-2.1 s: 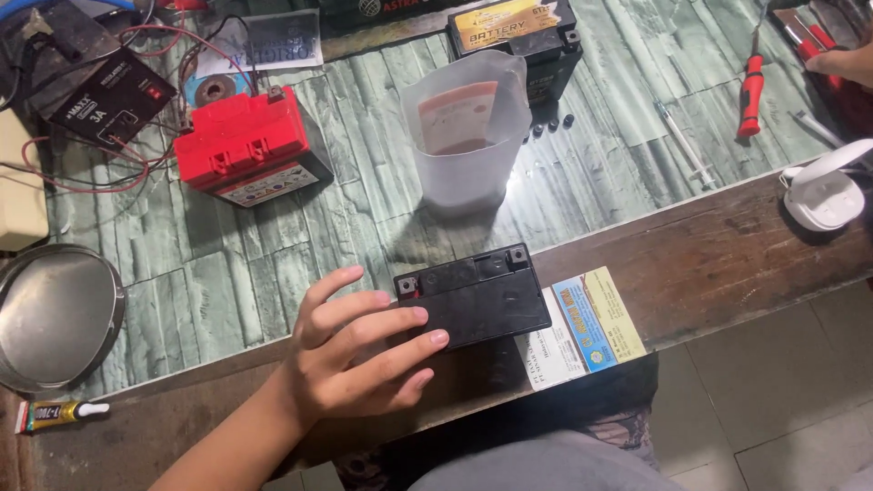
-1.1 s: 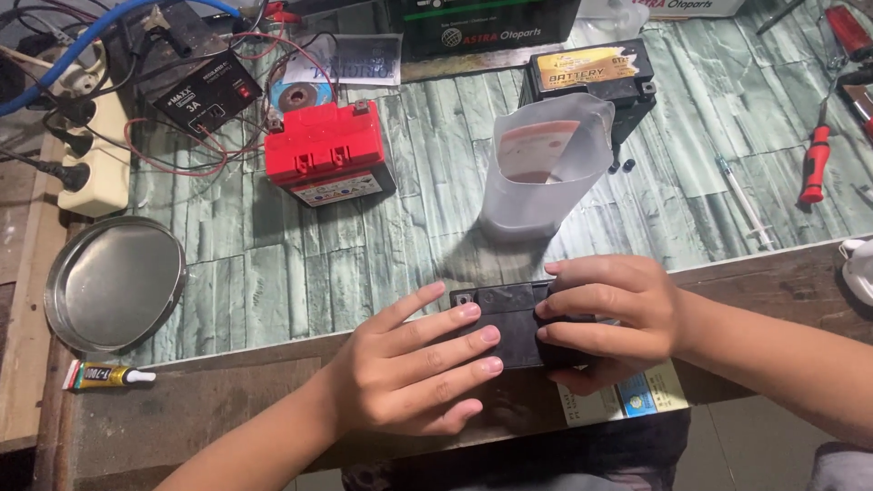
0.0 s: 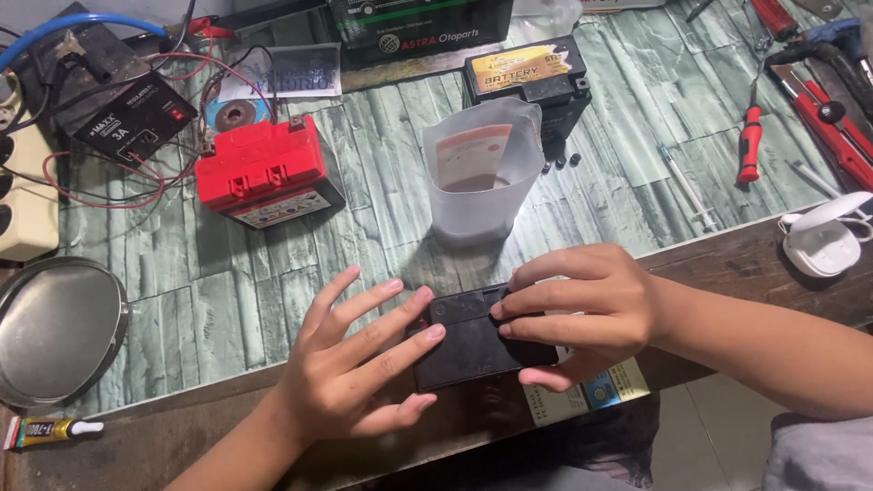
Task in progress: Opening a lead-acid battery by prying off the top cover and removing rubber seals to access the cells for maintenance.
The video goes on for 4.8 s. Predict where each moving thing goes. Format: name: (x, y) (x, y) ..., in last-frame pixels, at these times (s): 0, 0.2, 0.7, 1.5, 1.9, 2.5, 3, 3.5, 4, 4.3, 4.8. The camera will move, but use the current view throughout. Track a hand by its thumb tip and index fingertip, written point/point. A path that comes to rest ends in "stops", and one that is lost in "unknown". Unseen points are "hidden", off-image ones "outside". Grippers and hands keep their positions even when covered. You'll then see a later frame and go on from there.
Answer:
small red screwdriver: (750, 139) (750, 139) (750, 139) (750, 139) (750, 139) (750, 139) (750, 139) (750, 139) (750, 139) (746, 145) (754, 224)
left hand: (433, 393)/(438, 334) (433, 392)/(434, 327) (434, 391)/(430, 323) (433, 391)/(434, 330) (433, 391)/(432, 327) (442, 389)/(421, 329) (443, 386)/(418, 333) (434, 389)/(425, 364) (415, 393)/(445, 373) (428, 398)/(447, 375) (450, 420)/(457, 377)
right hand: (520, 375)/(508, 327) (522, 373)/(507, 325) (517, 372)/(508, 324) (518, 371)/(509, 324) (516, 371)/(510, 325) (513, 367)/(516, 303) (522, 371)/(517, 301) (560, 371)/(551, 318) (765, 88)/(785, 82) (734, 129)/(764, 120) (755, 214)/(696, 210)

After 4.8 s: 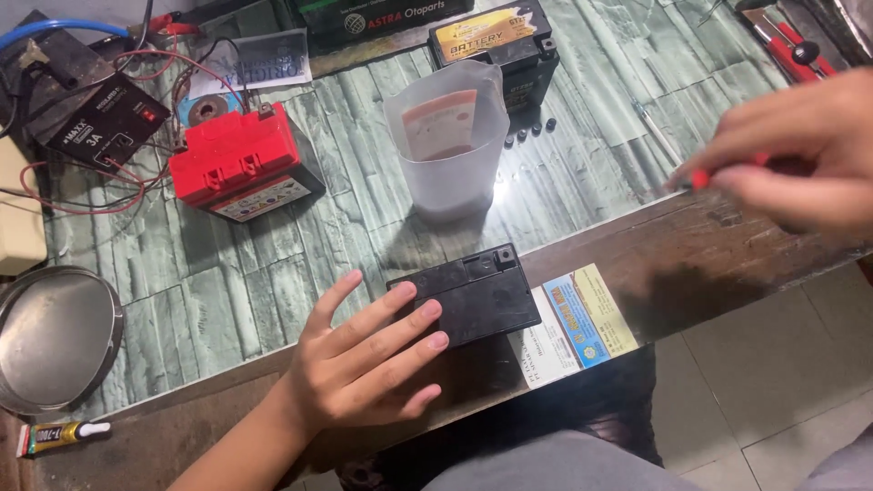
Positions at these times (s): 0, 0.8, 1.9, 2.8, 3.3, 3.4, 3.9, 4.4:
black battery top cover: (471, 308) (471, 308) (469, 305) (370, 233) (376, 248) (376, 250) (389, 251) (390, 253)
small red screwdriver: (730, 169) (592, 260) (573, 282) (599, 208) (634, 151) stops
small black rubber cap: (551, 124) (551, 124) (551, 124) (551, 124) (551, 124) (551, 124) (548, 117) (537, 165)
left hand: (439, 383)/(442, 341) (449, 383)/(453, 337) (441, 346)/(423, 292) (299, 255)/(309, 288) (335, 246)/(314, 284) (336, 247)/(317, 284) (350, 254)/(339, 265) (355, 256)/(347, 260)
right hand: (732, 160)/(675, 163) (610, 269)/(594, 250) (586, 299)/(562, 276) (614, 212)/(607, 198) (589, 179)/(592, 147) (574, 154)/(573, 123) (551, 122)/(557, 116) (543, 171)/(549, 158)

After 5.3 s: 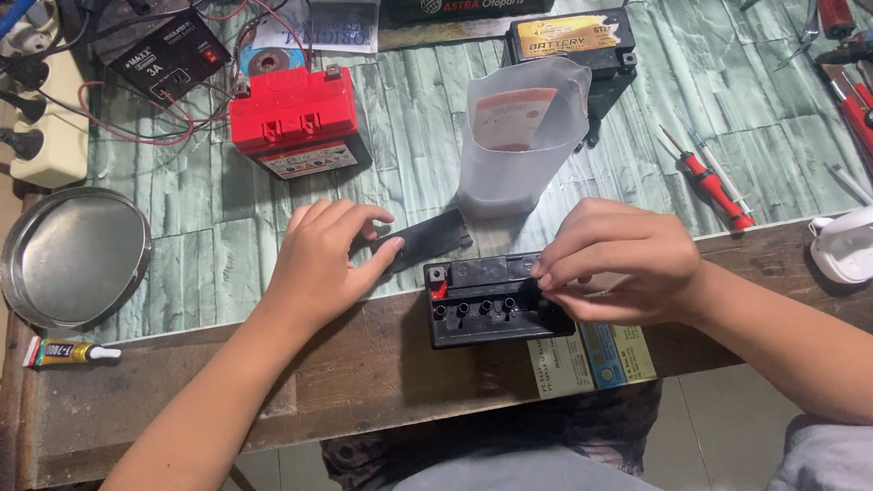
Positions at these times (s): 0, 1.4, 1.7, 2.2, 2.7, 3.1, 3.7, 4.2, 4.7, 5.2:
right hand: (538, 287)/(540, 294) (566, 318)/(553, 308) (556, 323)/(556, 307) (572, 302)/(558, 302) (549, 309)/(555, 301) (551, 288)/(563, 296) (557, 291)/(580, 293) (567, 292)/(573, 290) (560, 309)/(570, 306) (574, 324)/(573, 313)

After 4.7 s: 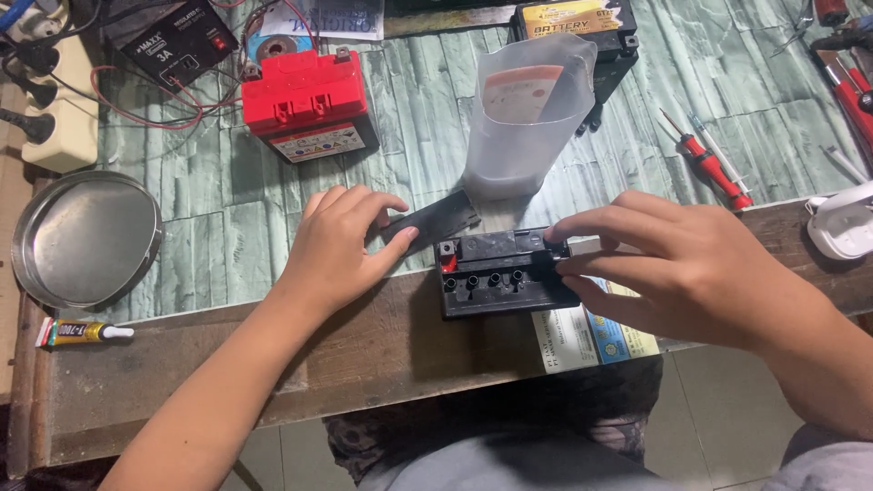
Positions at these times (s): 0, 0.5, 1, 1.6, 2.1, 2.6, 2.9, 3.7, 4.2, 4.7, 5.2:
small black rubber cap: (595, 125) (595, 125) (595, 125) (595, 125) (595, 127) (607, 118) (606, 116) (595, 123) (601, 118) (597, 116) (644, 55)
right hand: (568, 280)/(578, 276) (581, 295)/(581, 284) (652, 153)/(633, 153) (637, 90)/(638, 94) (603, 131)/(597, 125) (613, 127)/(609, 108) (614, 125)/(610, 105) (599, 130)/(604, 118) (610, 129)/(603, 113) (601, 122)/(604, 109) (644, 70)/(642, 58)

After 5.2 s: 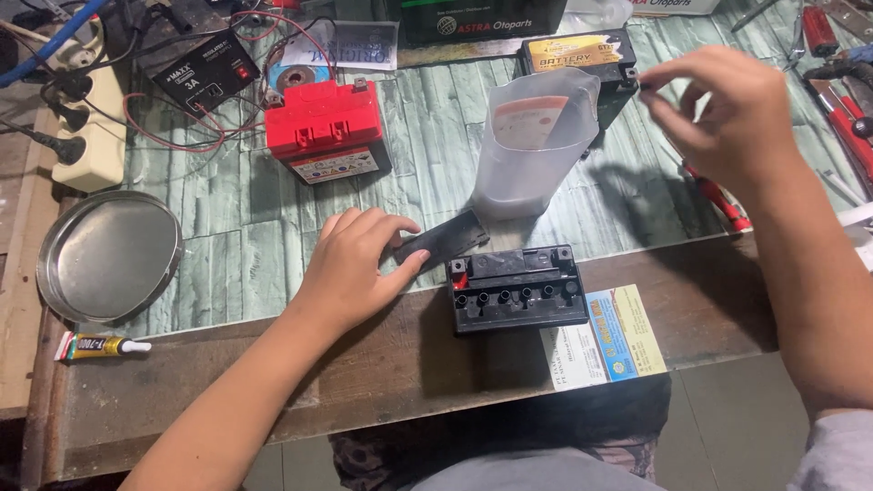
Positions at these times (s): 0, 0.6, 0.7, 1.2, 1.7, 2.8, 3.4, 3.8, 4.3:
small black rubber cap: (642, 86) (553, 289) stops
small black rubber cap: (585, 154) hidden hidden hidden hidden (591, 153) (637, 118) (545, 288) (525, 288)
left hand: (421, 258)/(414, 238) (422, 258)/(414, 239) (422, 259)/(415, 239) (421, 258)/(414, 238) (423, 258)/(414, 238) (422, 258)/(415, 238) (419, 256)/(417, 235) (423, 237)/(413, 231) (422, 244)/(412, 235)
right hand: (643, 99)/(641, 89) (567, 300)/(564, 290) (563, 299)/(560, 292) (567, 304)/(555, 299) (592, 325)/(551, 304) (586, 160)/(587, 153) (641, 125)/(643, 122) (552, 291)/(563, 282) (537, 296)/(535, 290)

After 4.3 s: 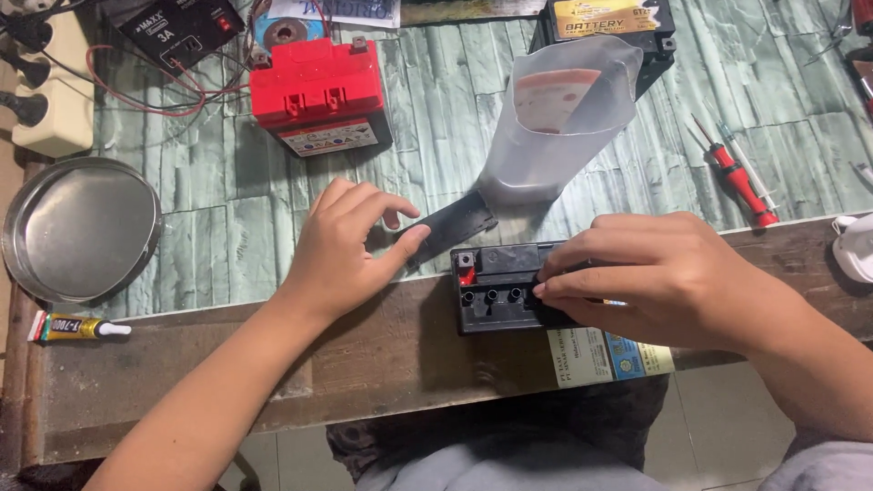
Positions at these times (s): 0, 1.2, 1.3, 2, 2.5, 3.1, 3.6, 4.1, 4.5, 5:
small black rubber cap: hidden hidden hidden (579, 136) (605, 128) (714, 43) (529, 285) (513, 296) stops
right hand: (551, 301)/(549, 294) (623, 267)/(607, 253) (693, 167)/(676, 154) (593, 142)/(584, 141) (613, 138)/(609, 121) (718, 55)/(718, 47) (542, 300)/(548, 293) (535, 318)/(524, 302) (540, 310)/(515, 297) (530, 309)/(516, 293)

